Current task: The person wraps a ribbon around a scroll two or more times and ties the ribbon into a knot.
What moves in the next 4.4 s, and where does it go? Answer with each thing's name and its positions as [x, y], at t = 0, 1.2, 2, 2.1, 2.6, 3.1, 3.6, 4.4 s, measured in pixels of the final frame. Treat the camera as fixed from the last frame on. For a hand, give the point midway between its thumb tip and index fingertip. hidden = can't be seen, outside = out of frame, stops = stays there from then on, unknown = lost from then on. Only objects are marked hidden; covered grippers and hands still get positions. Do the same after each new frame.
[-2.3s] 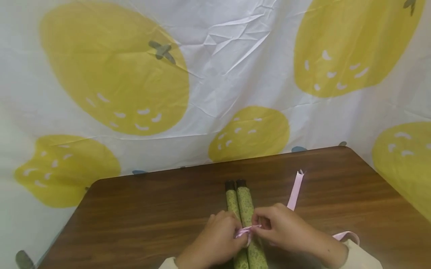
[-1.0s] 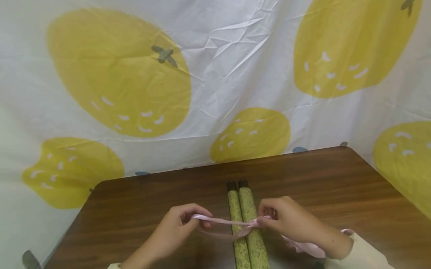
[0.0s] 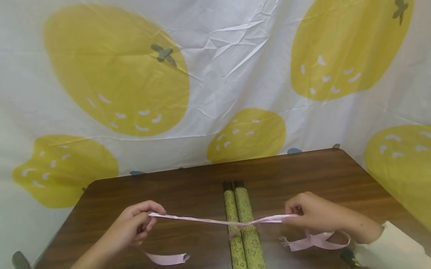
left hand: [160, 211] [149, 219] [148, 235] [149, 237] [151, 237] [170, 224] [209, 216] [241, 227]
right hand: [279, 216] [297, 214] [295, 219] [294, 219] [294, 223] stops

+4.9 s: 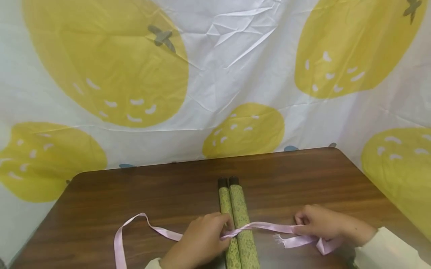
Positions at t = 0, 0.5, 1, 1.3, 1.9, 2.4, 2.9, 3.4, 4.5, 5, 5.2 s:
pink satin ribbon: hidden [238, 230] [239, 231] [242, 229] [244, 227] [246, 226] stops

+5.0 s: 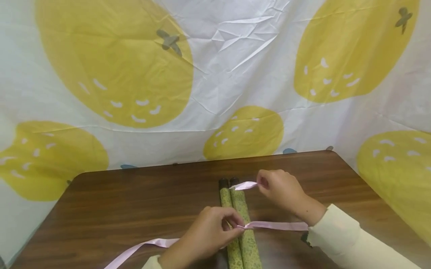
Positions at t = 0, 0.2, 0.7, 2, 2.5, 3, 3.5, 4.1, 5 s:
pink satin ribbon: [247, 226] [249, 225] [248, 226] [239, 227] [240, 232] [241, 232] [244, 231] [243, 230] [247, 232]
left hand: [239, 222] [240, 224] [239, 222] [233, 211] [229, 200] [227, 204] [213, 215] [228, 259] unknown
right hand: [254, 181] [244, 189] [236, 196] [239, 214] [240, 215] [242, 216] [244, 212] [243, 212] [244, 216]

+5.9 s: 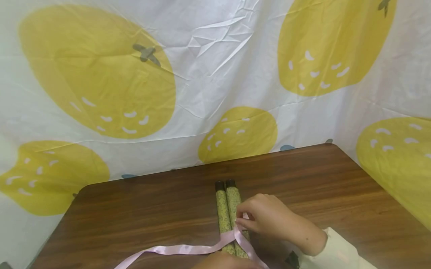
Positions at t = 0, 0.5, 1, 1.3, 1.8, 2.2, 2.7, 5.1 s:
right hand: [233, 217] [232, 218] [229, 219] [234, 217] [235, 240] [248, 248] [271, 254] unknown

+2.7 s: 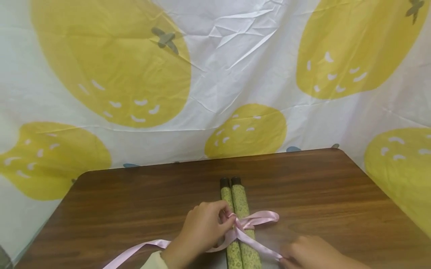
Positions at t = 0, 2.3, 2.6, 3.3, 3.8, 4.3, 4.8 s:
pink satin ribbon: [238, 232] [237, 234] [237, 233] [235, 233] [247, 232] [247, 238] [250, 231]
left hand: [229, 213] [218, 221] [221, 221] [223, 212] [240, 221] [244, 231] [243, 224]

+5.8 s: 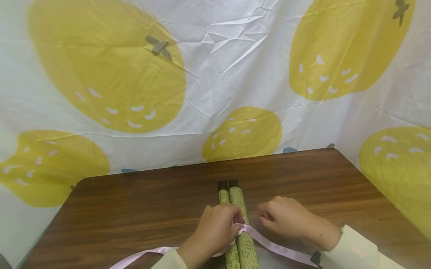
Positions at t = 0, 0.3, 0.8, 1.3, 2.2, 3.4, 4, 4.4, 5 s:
pink satin ribbon: [244, 228] [243, 227] [242, 227] [243, 226] [240, 225] [237, 221] [237, 221] [238, 224] [236, 229]
left hand: [237, 218] [238, 213] [235, 217] [235, 216] [231, 214] [226, 214] [220, 213] [219, 220] [217, 238]
right hand: [255, 214] [253, 215] [245, 216] [237, 215] [234, 216] [238, 210] [241, 207] stops

